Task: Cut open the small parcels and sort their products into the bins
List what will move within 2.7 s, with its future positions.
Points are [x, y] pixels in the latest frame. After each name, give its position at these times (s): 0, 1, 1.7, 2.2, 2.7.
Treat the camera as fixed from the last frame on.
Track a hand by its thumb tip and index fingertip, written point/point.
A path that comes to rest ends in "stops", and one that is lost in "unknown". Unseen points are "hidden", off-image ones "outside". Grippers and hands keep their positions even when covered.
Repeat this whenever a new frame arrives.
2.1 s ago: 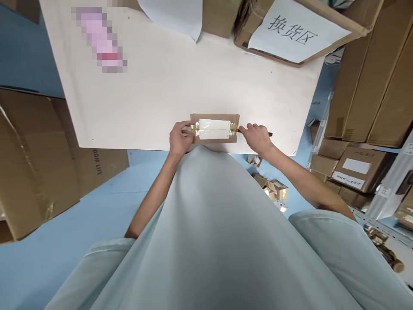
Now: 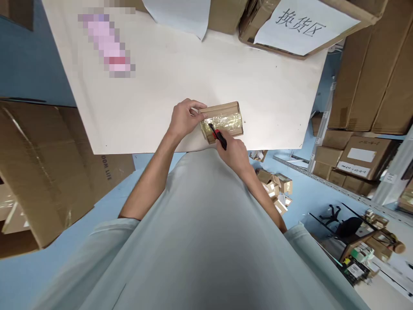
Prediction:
red and black utility knife: [219, 137] [210, 148] [249, 138] [246, 133] [251, 135]
left hand: [206, 115]/[204, 108] [203, 116]/[206, 112] [241, 125]/[242, 123] [240, 125]/[239, 122] [240, 119]/[239, 120]
right hand: [218, 140]/[216, 131] [211, 153]/[213, 149] [249, 142]/[250, 132] [248, 134]/[246, 123] [252, 140]/[250, 131]

